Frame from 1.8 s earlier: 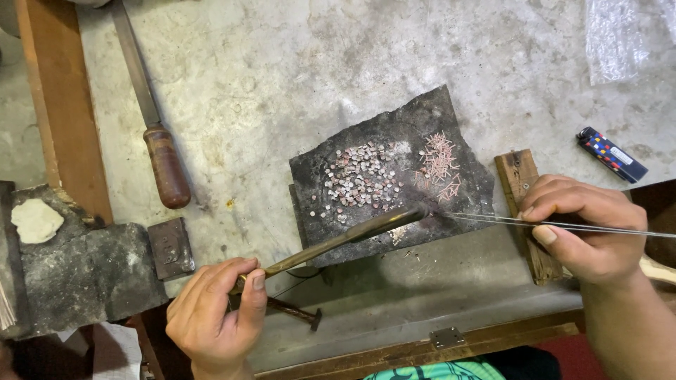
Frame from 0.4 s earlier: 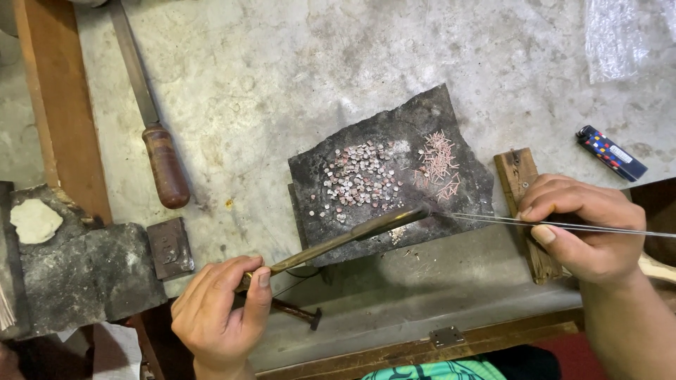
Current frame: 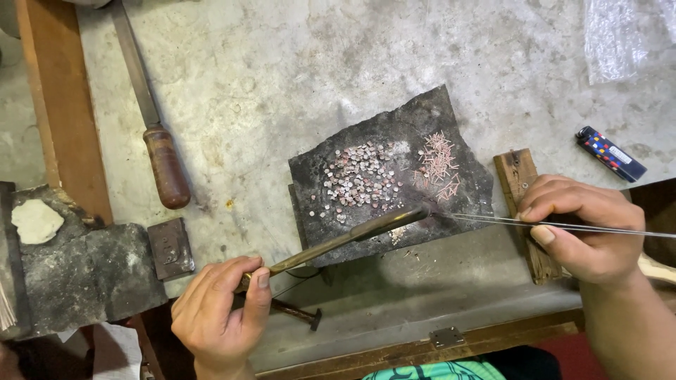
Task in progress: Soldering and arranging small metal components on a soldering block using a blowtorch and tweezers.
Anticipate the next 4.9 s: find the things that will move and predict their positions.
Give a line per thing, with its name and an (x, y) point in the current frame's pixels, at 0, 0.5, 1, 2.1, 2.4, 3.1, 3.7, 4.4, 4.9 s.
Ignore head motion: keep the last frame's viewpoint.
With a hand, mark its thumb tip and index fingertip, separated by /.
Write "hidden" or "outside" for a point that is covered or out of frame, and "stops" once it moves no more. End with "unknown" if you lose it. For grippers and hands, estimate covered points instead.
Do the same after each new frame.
brass blowtorch: (325, 246) (329, 247) (330, 247) (330, 246) (326, 246) (333, 248) (328, 247) (273, 225) (271, 224)
left hand: (264, 270)/(258, 265) (268, 269)/(261, 264) (268, 271)/(261, 264) (269, 270)/(262, 261) (265, 270)/(259, 261) (271, 271)/(264, 262) (268, 272)/(261, 261) (204, 270)/(208, 260) (205, 271)/(209, 262)

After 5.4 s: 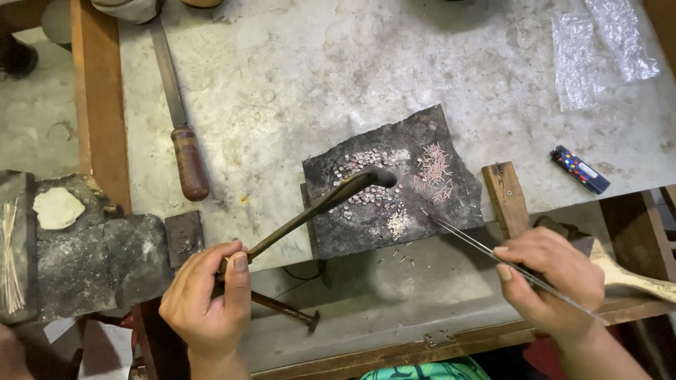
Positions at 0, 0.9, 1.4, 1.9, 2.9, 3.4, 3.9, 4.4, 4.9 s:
brass blowtorch: (298, 221) (314, 234) (323, 238) (296, 223) (298, 226) (299, 226) (295, 224) (290, 218) (294, 217)
long steel tweezers: (518, 269) (471, 293) (475, 291) (509, 278) (527, 279) (533, 290) (558, 270) (531, 250) (515, 260)
left hand: (237, 253)/(239, 248) (260, 259)/(257, 253) (273, 258)/(269, 253) (235, 258)/(235, 252) (238, 259)/(236, 251) (237, 258)/(238, 252) (233, 258)/(235, 252) (233, 255)/(233, 249) (236, 252)/(236, 247)
right hand: (499, 261)/(500, 254) (457, 284)/(462, 279) (461, 282)/(471, 274) (492, 267)/(496, 257) (501, 271)/(502, 261) (504, 285)/(508, 272) (533, 257)/(539, 252) (505, 242)/(511, 235) (492, 247)/(496, 244)

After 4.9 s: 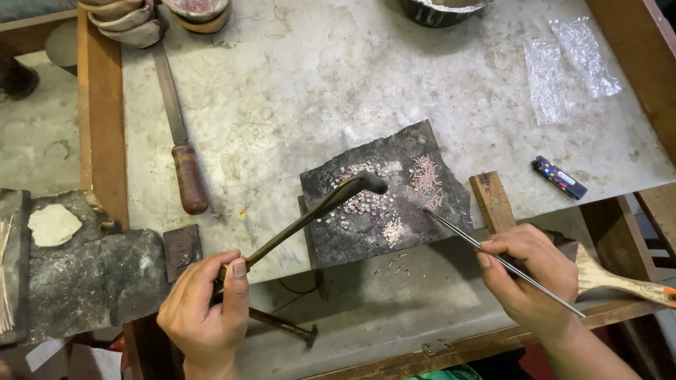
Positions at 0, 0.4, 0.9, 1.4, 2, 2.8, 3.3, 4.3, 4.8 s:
brass blowtorch: (294, 227) (297, 230) (294, 225) (295, 224) (303, 231) (308, 231) (320, 237) (331, 242) (337, 244)
long steel tweezers: (505, 263) (508, 266) (498, 245) (490, 244) (499, 247) (498, 246) (516, 251) (520, 255) (522, 257)
left hand: (238, 262)/(237, 257) (242, 263)/(240, 258) (240, 260)/(237, 254) (239, 257)/(238, 253) (248, 258)/(246, 256) (256, 257)/(251, 255) (273, 258)/(266, 255) (282, 261)/(276, 257) (287, 261)/(281, 257)
right hand: (483, 252)/(487, 248) (483, 261)/(489, 252) (473, 242)/(477, 232) (464, 240)/(467, 231) (470, 243)/(474, 233) (469, 243)/(472, 233) (487, 245)/(490, 237) stops

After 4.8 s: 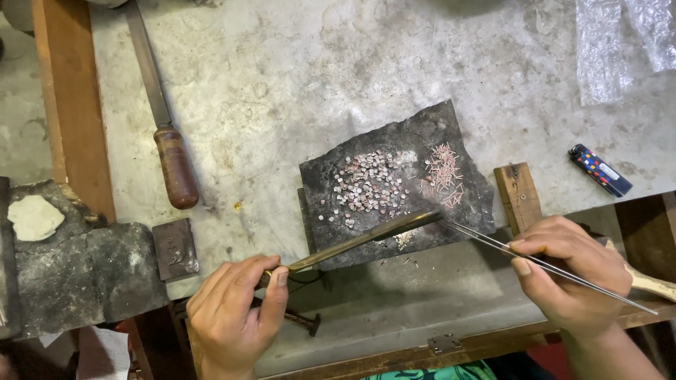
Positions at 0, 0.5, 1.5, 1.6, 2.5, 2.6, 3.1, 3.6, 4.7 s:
brass blowtorch: (340, 249) (341, 249) (268, 225) (272, 224) (286, 227) (286, 228) (296, 231) (306, 237) (334, 248)
long steel tweezers: (550, 267) (567, 253) (517, 228) (517, 224) (508, 236) (508, 246) (526, 262) (537, 267) (546, 281)
tiny silver disc: hidden hidden hidden hidden (407, 191) (411, 192) (417, 203) hidden hidden
left hand: (284, 269)/(278, 263) (287, 268)/(280, 262) (207, 268)/(212, 261) (212, 265)/(215, 261) (222, 269)/(222, 263) (222, 269)/(222, 263) (234, 267)/(233, 261) (247, 267)/(244, 262) (277, 269)/(273, 265)
right hand: (513, 255)/(517, 245) (546, 250)/(552, 240) (490, 227)/(494, 218) (488, 223)/(492, 210) (480, 233)/(484, 221) (480, 242)/(486, 230) (492, 252)/(502, 242) (512, 258)/(520, 245) (522, 271)/(528, 261)

